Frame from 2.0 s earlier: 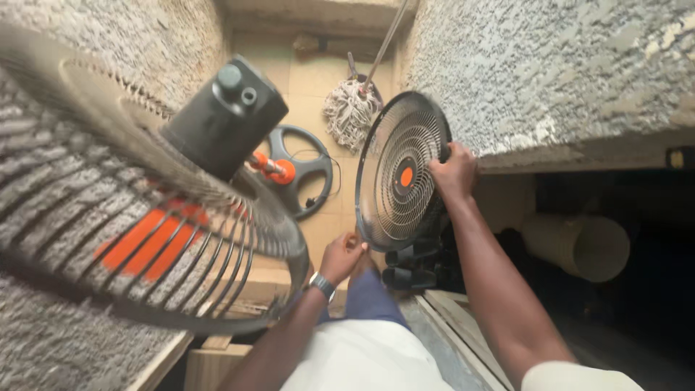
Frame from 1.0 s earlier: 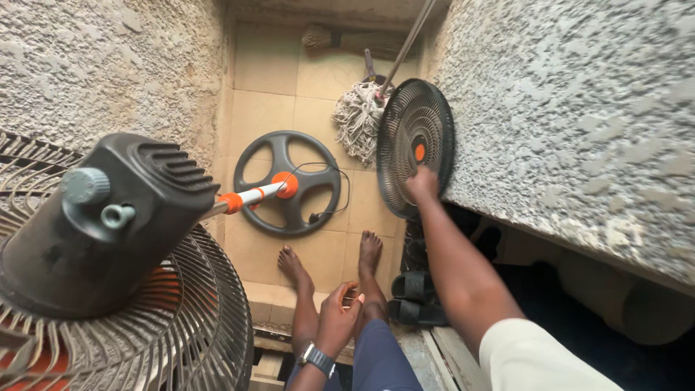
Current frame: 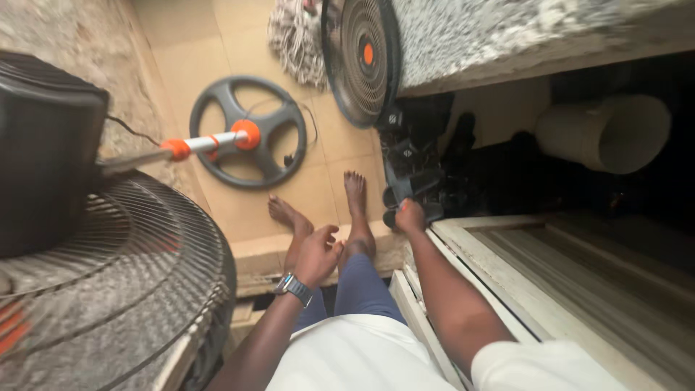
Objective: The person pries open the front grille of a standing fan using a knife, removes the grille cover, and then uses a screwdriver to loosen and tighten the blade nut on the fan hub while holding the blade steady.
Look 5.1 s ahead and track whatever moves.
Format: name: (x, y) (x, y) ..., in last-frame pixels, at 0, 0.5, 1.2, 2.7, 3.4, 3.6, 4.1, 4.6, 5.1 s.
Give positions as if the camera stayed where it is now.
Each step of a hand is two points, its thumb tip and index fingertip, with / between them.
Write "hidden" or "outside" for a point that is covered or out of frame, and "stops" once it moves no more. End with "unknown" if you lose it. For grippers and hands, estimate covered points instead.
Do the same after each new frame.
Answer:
knife with red handle: (404, 201) (416, 152) (421, 139) hidden hidden hidden hidden hidden hidden
left hand: (341, 241)/(335, 230) (363, 233)/(357, 224) (366, 228)/(359, 219) (303, 160)/(295, 137) (261, 237)/(255, 228) (244, 265)/(230, 256) (251, 327)/(231, 349) (255, 359)/(248, 378) (263, 357)/(250, 364)
right hand: (398, 209)/(399, 201) (409, 165)/(416, 160) (412, 155)/(416, 139) (324, 175)/(305, 159) (298, 211)/(282, 204) (293, 224)/(279, 223) (278, 279)/(271, 279) stops

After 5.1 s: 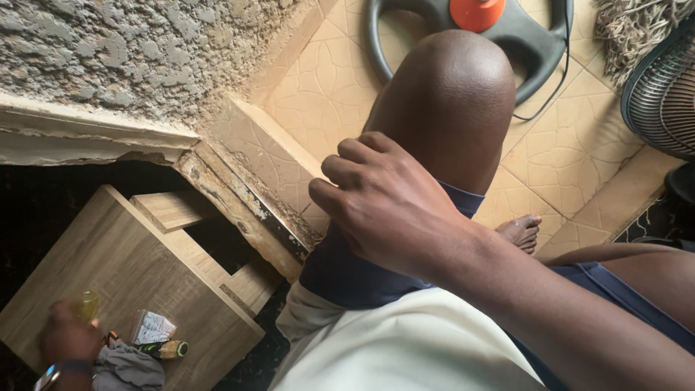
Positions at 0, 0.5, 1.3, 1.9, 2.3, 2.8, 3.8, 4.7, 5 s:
small oil bottle with orange cap: (87, 310) (110, 290) (109, 309) hidden hidden hidden hidden hidden hidden
green-handled screwdriver: (161, 349) (161, 349) (175, 295) (249, 23) hidden outside hidden hidden hidden
standing fan with orange blades: (477, 13) (477, 13) (477, 13) (477, 13) (477, 13) outside hidden hidden hidden
left hand: (106, 308)/(73, 298) (114, 299)/(104, 282) (183, 338)/(186, 319) (207, 92)/(205, 38) outside unknown
right hand: (342, 213)/(331, 196) (337, 210)/(326, 192) (327, 214)/(322, 201) (396, 124)/(382, 39) outside outside unknown

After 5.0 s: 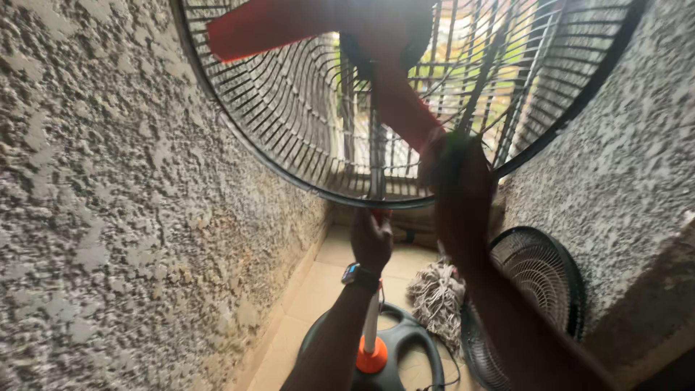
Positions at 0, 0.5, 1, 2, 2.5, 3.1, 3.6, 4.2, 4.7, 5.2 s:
green-handled screwdriver: (463, 133) (478, 136) (490, 122) (462, 114) (429, 126) (416, 127) (411, 133) (417, 129) (420, 127) (413, 128)
standing fan with orange blades: (380, 109) (384, 107) (402, 105) (388, 95) (379, 91) (384, 94) (383, 90) (383, 76) stops
left hand: (387, 209)/(372, 195) (385, 215)/(371, 199) (381, 242)/(357, 221) (375, 51)/outside (353, 58)/outside (363, 64)/outside (369, 45)/outside (368, 44)/outside (371, 36)/outside (370, 42)/outside
right hand: (433, 156)/(439, 157) (456, 157)/(454, 150) (474, 157)/(483, 128) (454, 143)/(476, 134) (433, 159)/(449, 138) (421, 160)/(427, 144) (418, 164)/(425, 148) (418, 165)/(432, 141) (425, 159)/(433, 133) (423, 157)/(425, 137)

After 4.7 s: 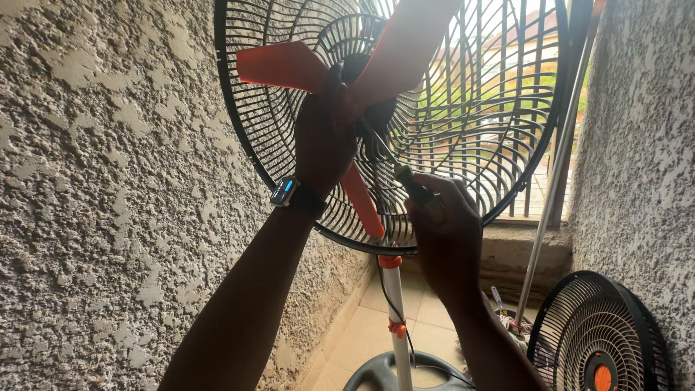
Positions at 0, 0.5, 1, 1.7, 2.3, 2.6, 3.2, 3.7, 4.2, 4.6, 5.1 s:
left hand: (354, 101)/(341, 66) (355, 106)/(339, 64) (354, 109)/(340, 63) (359, 115)/(351, 92) (366, 112)/(359, 100) (363, 111)/(354, 91) (356, 115)/(359, 100) (354, 113)/(348, 86) (353, 112)/(345, 76) (351, 116)/(337, 69) (363, 114)/(356, 97)
right hand: (411, 203)/(417, 179) (412, 201)/(415, 182) (405, 204)/(412, 177) (418, 197)/(419, 178) (422, 197)/(424, 175) (420, 198)/(421, 177) (415, 195)/(413, 173) (414, 199)/(414, 173) (413, 199)/(412, 175) (412, 197)/(412, 175) (422, 188)/(418, 164)

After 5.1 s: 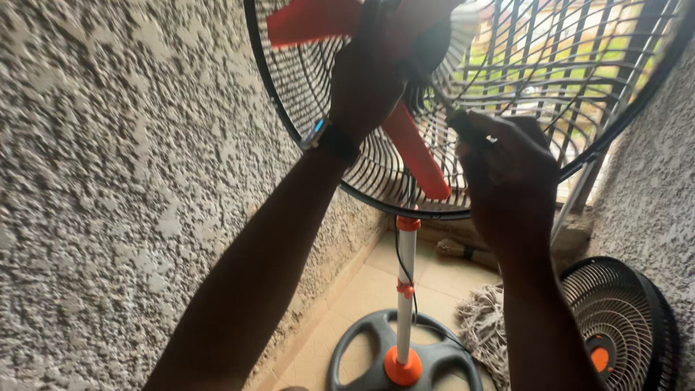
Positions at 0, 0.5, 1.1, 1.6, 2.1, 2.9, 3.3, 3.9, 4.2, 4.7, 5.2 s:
green-handled screwdriver: (456, 116) (463, 75) (484, 30) outside outside outside outside outside outside (560, 5) outside
standing fan with orange blades: (410, 92) (392, 118) (416, 121) (426, 111) (414, 85) (427, 91) (418, 94) (423, 78) (430, 92) (432, 111) (422, 84)
left hand: (405, 56)/(401, 35) (437, 80)/(423, 34) (423, 151)/(389, 126) (416, 139)/(395, 141) (422, 104)/(392, 110) (434, 106)/(428, 125) (445, 102)/(436, 127) (455, 79)/(441, 115) (446, 93)/(436, 131) (442, 123)/(439, 138) (439, 87)/(430, 112)
right hand: (464, 146)/(465, 118) (456, 162)/(449, 137) (493, 221)/(483, 203) outside outside outside outside outside outside outside outside

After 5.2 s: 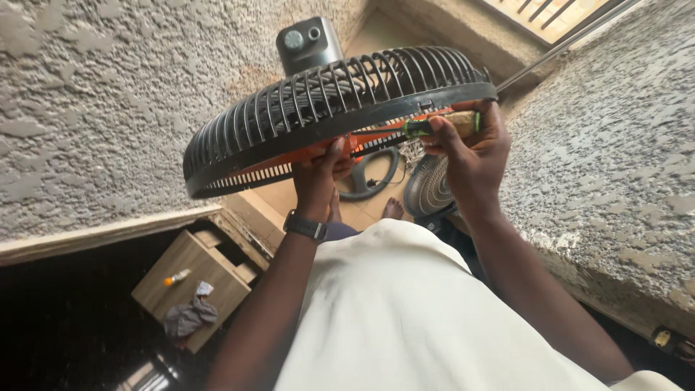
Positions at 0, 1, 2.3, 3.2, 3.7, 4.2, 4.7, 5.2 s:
green-handled screwdriver: (413, 128) (399, 131) (395, 138) (401, 141) (393, 142) (390, 146) (388, 148) (385, 151)
left hand: (339, 144)/(339, 141) (351, 143)/(352, 139) (354, 145)/(354, 139) (355, 147)/(352, 142) (355, 147)/(346, 139) (352, 147)/(342, 135) (351, 148)/(342, 135) (350, 148)/(343, 141)
right hand: (437, 116)/(452, 108) (415, 130)/(431, 113) (405, 126)/(420, 106) (432, 129)/(441, 127) (416, 133)/(432, 140) (417, 134)/(435, 153) (405, 143)/(420, 154) (402, 150)/(410, 156)

